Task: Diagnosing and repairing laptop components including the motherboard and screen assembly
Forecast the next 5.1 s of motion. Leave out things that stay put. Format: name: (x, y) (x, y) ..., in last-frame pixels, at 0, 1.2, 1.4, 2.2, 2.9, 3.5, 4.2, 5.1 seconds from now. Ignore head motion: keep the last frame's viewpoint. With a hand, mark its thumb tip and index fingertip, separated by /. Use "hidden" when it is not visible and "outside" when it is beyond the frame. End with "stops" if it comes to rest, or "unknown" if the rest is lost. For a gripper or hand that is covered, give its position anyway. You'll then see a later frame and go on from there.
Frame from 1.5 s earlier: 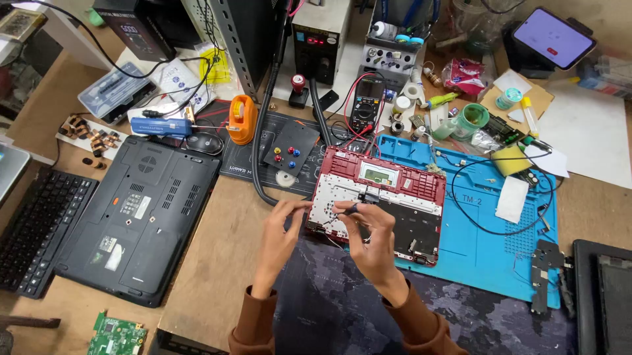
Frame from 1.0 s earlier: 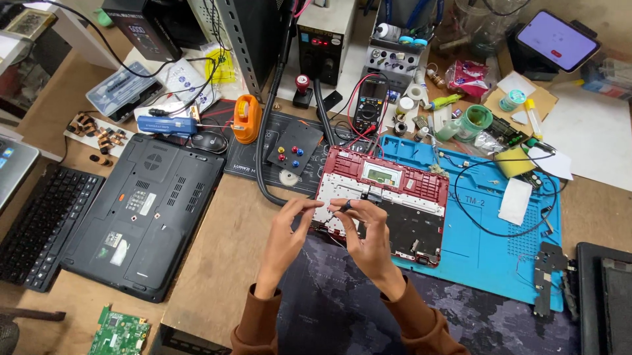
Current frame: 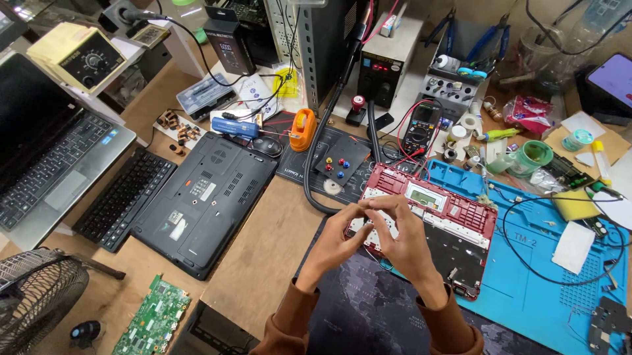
black precision screwdriver: (363, 215) (355, 209) (354, 207) (340, 196) (340, 209) (339, 208) (364, 243) (525, 274)
left hand: (375, 227)/(376, 217) (368, 223)/(370, 217) (360, 214)/(362, 211) (340, 197)/(339, 190) (349, 200)/(348, 199) (350, 201)/(349, 196) (369, 226)/(379, 218) (459, 266)/(493, 256)
right hand: (369, 214)/(370, 207) (365, 211)/(365, 201) (364, 213)/(373, 182) (393, 218)/(390, 216) (436, 166)/(434, 170) (444, 162)/(441, 160) (416, 260)/(409, 251) (518, 278)/(516, 276)

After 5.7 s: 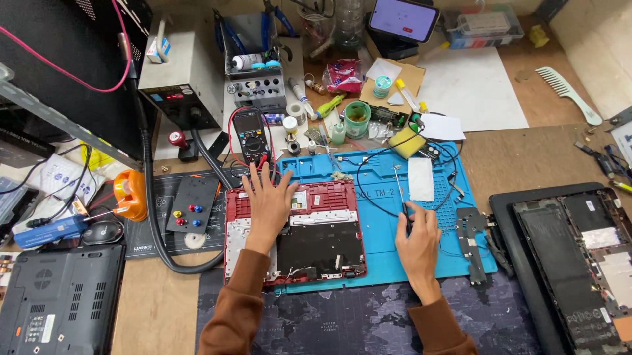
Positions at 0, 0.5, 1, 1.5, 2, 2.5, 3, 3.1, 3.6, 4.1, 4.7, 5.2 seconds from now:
left hand: (296, 185)/(288, 173) (297, 183)/(290, 170) (297, 183)/(289, 171) (296, 183)/(289, 170) (297, 183)/(287, 169) (296, 183)/(287, 168) (296, 183)/(285, 173) (297, 183)/(285, 171) (297, 183)/(285, 173) (296, 182)/(285, 168) (298, 179)/(283, 167) (298, 180)/(282, 162)

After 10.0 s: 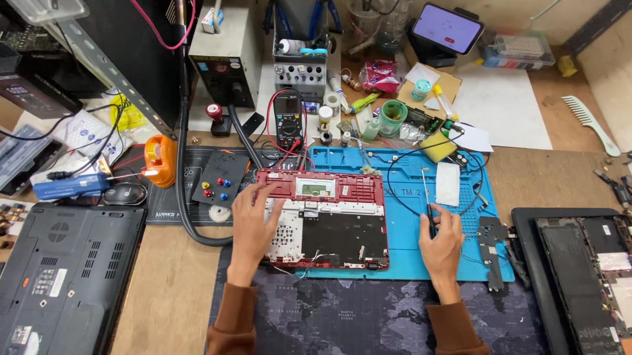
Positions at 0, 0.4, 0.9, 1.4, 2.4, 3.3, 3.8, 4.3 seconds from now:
left hand: (283, 201)/(275, 187) (251, 208)/(253, 198) (256, 209)/(253, 198) (259, 209)/(253, 195) (254, 228)/(244, 194) (279, 261)/(271, 234) (267, 268)/(265, 256) (266, 265)/(261, 269)
right hand: (428, 216)/(433, 208) (425, 217)/(431, 208) (429, 216)/(431, 206) (384, 222)/(386, 208) (402, 234)/(403, 211) (385, 249)/(385, 227) (375, 275)/(380, 263) (377, 273)/(384, 278)

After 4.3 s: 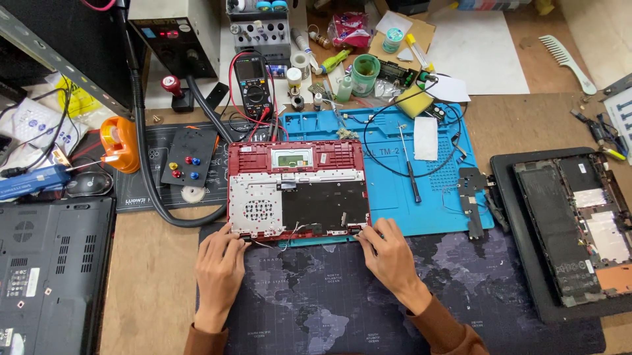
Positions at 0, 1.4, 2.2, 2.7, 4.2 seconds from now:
red laptop keyboard palmrest: (298, 188) (298, 189) (301, 190) (319, 195) (481, 268)
left hand: (247, 241)/(242, 245) (230, 211)/(224, 193) (221, 215)/(216, 204) (240, 213)/(239, 193) (448, 240)/(439, 211)
right hand: (360, 235)/(367, 239) (372, 214)/(380, 194) (381, 204)/(393, 190) (409, 211)/(406, 197) outside/(592, 248)

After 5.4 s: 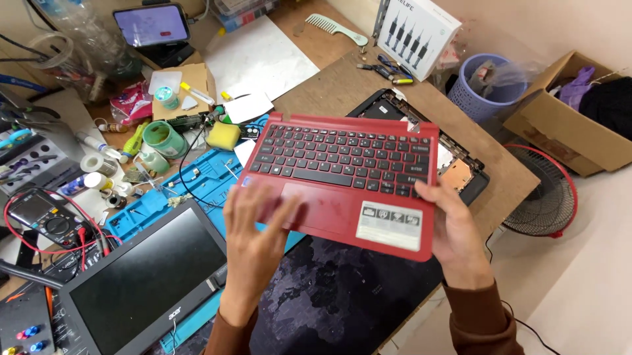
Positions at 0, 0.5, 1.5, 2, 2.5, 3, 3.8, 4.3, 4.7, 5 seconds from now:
red laptop keyboard palmrest: (338, 184) (357, 186) (410, 156) (407, 156) stops
left hand: (288, 210)/(295, 196) (292, 203)/(267, 178) (346, 159)/(343, 144) (347, 161)/(343, 147) (348, 162)/(343, 150) (344, 157)/(342, 145) (351, 169)/(345, 148) (354, 190)/(355, 166) (261, 216)/(257, 198) (185, 268)/(180, 251)
right hand: (417, 186)/(406, 169) (427, 209)/(440, 188) (462, 193)/(479, 178) (460, 194)/(477, 180) (455, 196)/(476, 183) (451, 199)/(474, 185) (452, 199)/(476, 183) (454, 198)/(476, 183) (382, 201)/(390, 196) (244, 253)/(242, 228)

